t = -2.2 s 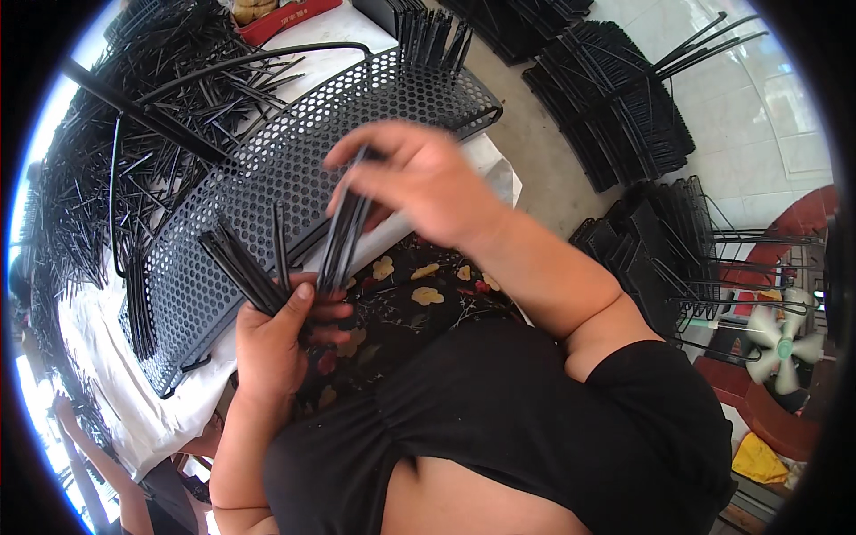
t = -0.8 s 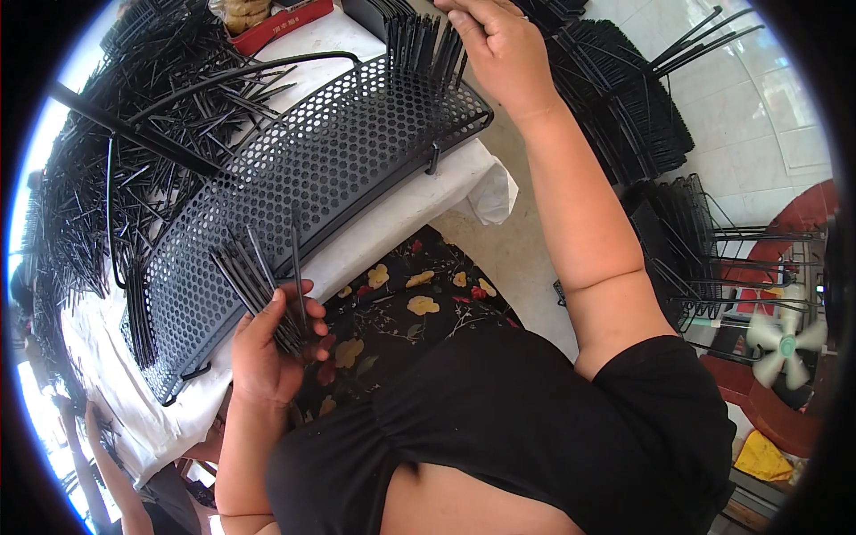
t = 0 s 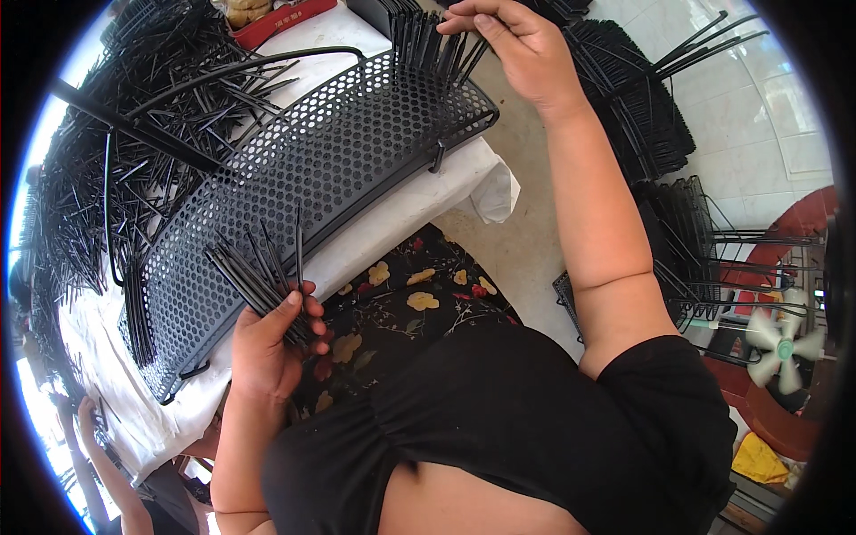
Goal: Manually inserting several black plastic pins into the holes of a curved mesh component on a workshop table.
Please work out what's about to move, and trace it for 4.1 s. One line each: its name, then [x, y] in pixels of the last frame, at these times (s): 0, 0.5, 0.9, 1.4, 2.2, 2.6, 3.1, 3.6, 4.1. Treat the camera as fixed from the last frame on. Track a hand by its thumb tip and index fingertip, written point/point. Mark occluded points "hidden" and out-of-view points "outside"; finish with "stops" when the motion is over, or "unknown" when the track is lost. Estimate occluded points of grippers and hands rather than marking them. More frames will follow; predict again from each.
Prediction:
bundle of black plastic pins: [257, 278] [255, 277] [253, 285] [299, 288] [293, 300] [293, 305] [300, 304] [239, 316] [271, 306]
small bunch of black plastic pins: hidden hidden hidden hidden hidden hidden hidden [325, 258] [308, 290]
left hand: [292, 290]/[306, 287] [293, 291]/[306, 289] [293, 299]/[307, 293] [310, 307]/[326, 284] [309, 324]/[328, 299] [316, 331]/[331, 313] [315, 334]/[328, 316] [284, 328]/[299, 314] [295, 328]/[300, 321]
right hand: [477, 11]/[459, 3] [470, 10]/outside [422, 103]/[422, 100] [299, 267]/[299, 274] [294, 304]/[291, 294] [274, 281]/[256, 250] [294, 272]/[275, 256] [324, 211]/[310, 207] [291, 272]/[281, 270]

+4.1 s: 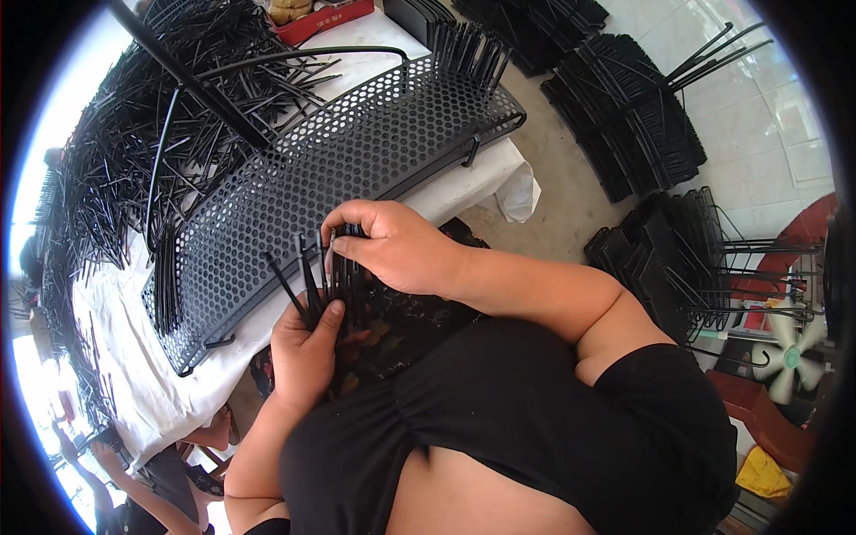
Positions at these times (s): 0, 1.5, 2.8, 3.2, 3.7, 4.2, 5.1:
bundle of black plastic pins: [310, 278] [274, 267] [274, 266] [275, 266] [268, 265] [272, 262] [335, 224]
small bunch of black plastic pins: [348, 265] [490, 56] [479, 57] [459, 59] [460, 53] [467, 58] hidden
left hand: [330, 302]/[335, 296] [304, 287]/[317, 276] [307, 290]/[319, 281] [305, 288]/[319, 281] [290, 283]/[309, 275] [288, 281]/[303, 276] [348, 251]/[367, 249]
right hand: [335, 244]/[324, 242] [516, 41]/[508, 30] [497, 39]/[490, 29] [456, 27]/[448, 9] [470, 24]/[461, 10] [482, 31]/[463, 8] [357, 205]/[335, 164]

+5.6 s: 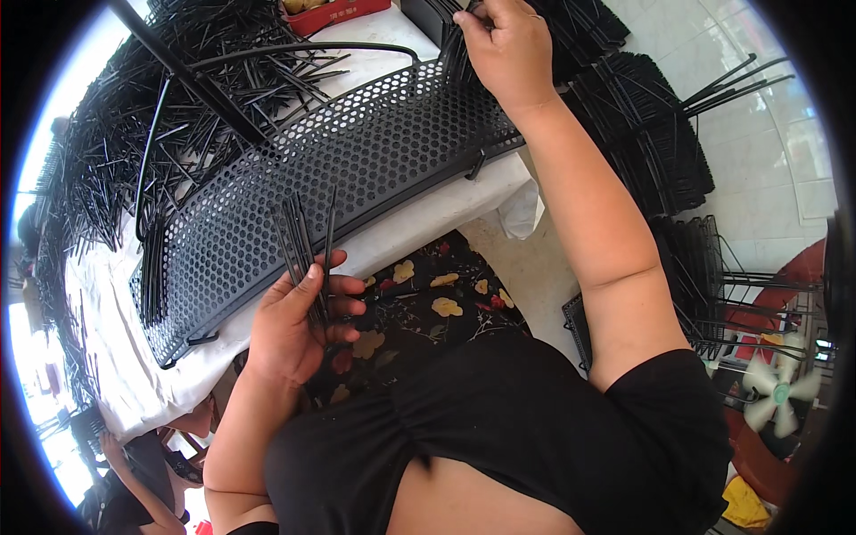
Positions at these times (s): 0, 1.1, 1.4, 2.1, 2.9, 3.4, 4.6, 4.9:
bundle of black plastic pins: [302, 247] [334, 242] [339, 255] [290, 242] [292, 244] [293, 245] [298, 250] [308, 247]
small bunch of black plastic pins: hidden hidden hidden [571, 94] [561, 89] [533, 77] [547, 80] [538, 85]
left hand: [313, 266]/[337, 259] [352, 277]/[368, 266] [354, 286]/[371, 276] [321, 277]/[339, 273] unknown
right hand: [466, 13]/outside [341, 226]/[329, 185] [340, 238]/[330, 221] [602, 85]/[598, 77] [580, 72]/[580, 65] [540, 49]/[545, 36] [553, 50]/[559, 40] [543, 51]/[547, 26]

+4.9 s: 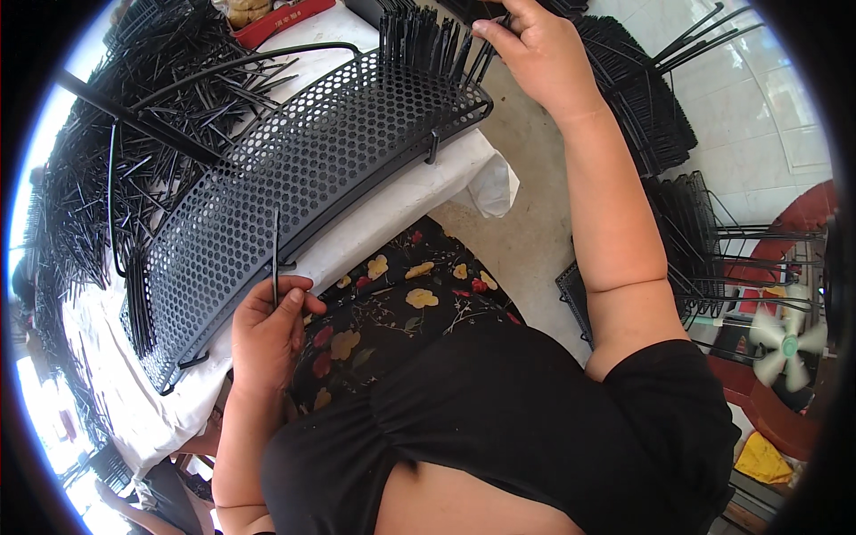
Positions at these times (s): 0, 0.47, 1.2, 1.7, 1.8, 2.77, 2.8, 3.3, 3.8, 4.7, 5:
bundle of black plastic pins: [139, 306] [139, 306] [139, 306] [139, 306] [139, 306] [139, 306] [139, 306] [139, 306] [137, 288] [288, 345] [275, 295]
left hand: [296, 289]/[306, 283] [278, 280]/[300, 281] [281, 279]/[304, 283] [279, 278]/[302, 281] [280, 277]/[304, 280] [317, 296]/[319, 283] [319, 297]/[320, 282] [321, 300]/[318, 283] [174, 284]/[125, 298] [342, 356]/[341, 337] [313, 332]/[316, 311]
right hand: [483, 20]/outside [492, 21]/outside outside outside outside [389, 5]/outside [392, 6]/outside [375, 19]/outside [362, 118]/[355, 103] [247, 333]/[237, 328] [254, 251]/[250, 232]

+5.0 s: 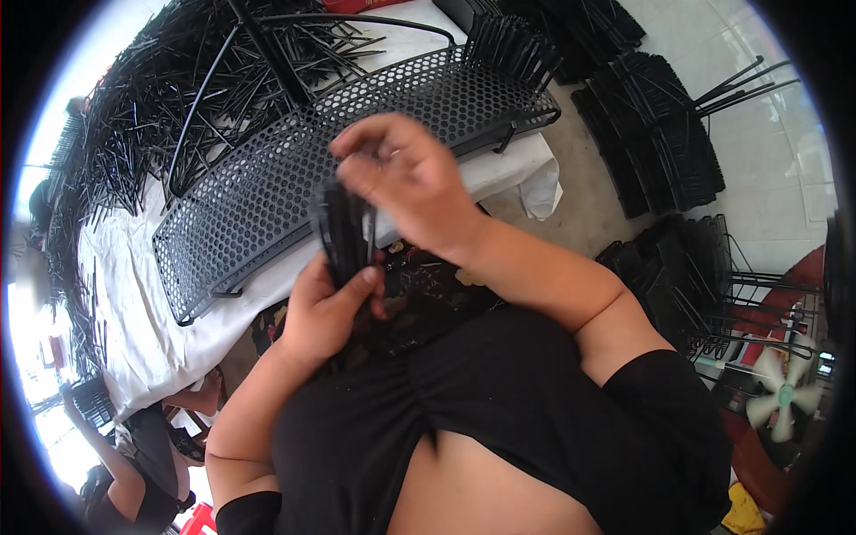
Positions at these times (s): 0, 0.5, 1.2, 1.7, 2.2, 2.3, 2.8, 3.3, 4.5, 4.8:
bundle of black plastic pins: [344, 234] [331, 233] [329, 236] [320, 226] [340, 231] [336, 230] [336, 238] [351, 239] [295, 235] [294, 234]
left hand: [373, 277]/[378, 259] [357, 251]/[376, 232] [364, 254]/[378, 240] [358, 253]/[367, 248] [359, 262]/[382, 239] [351, 266]/[378, 236] [354, 268]/[375, 242] [374, 274]/[386, 259] [329, 262]/[342, 256] [326, 262]/[339, 257]
right hand: [349, 179]/[346, 162] [362, 213]/[357, 215] [363, 222]/[361, 222] [375, 205]/[372, 207] [360, 224]/[356, 222] [355, 227]/[352, 222] [351, 241]/[346, 232] [353, 212]/[342, 182] [600, 55]/[598, 43] [607, 59]/[601, 50]

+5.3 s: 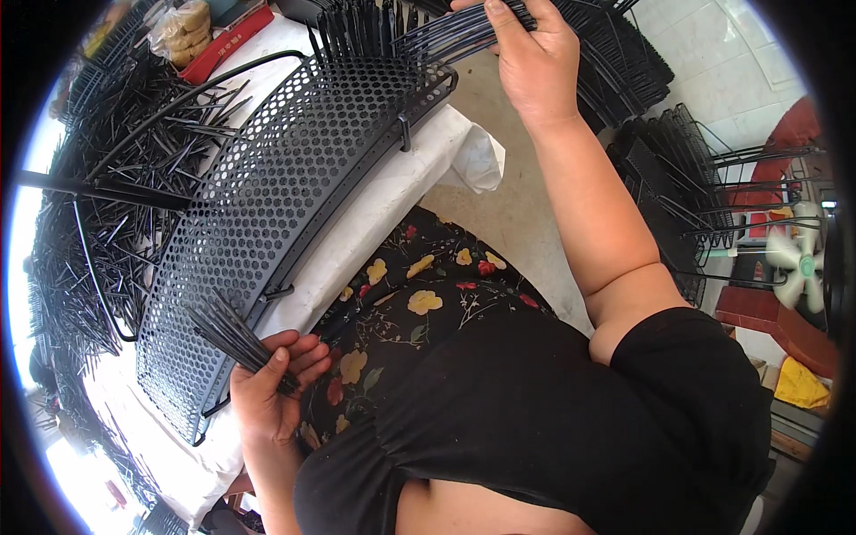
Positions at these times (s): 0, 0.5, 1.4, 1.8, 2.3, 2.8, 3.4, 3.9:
bundle of black plastic pins: [240, 337] [240, 337] [240, 337] [237, 333] [235, 334] [234, 323] [268, 291] [277, 290]
small bunch of black plastic pins: [461, 29] [439, 38] [384, 35] [398, 33] hidden hidden hidden hidden
right hand: outside [458, 8]/[447, 1] [372, 2]/outside [398, 1]/outside [450, 21]/[445, 12] [395, 59]/[405, 43] [270, 269]/[275, 274] [268, 245]/[259, 232]

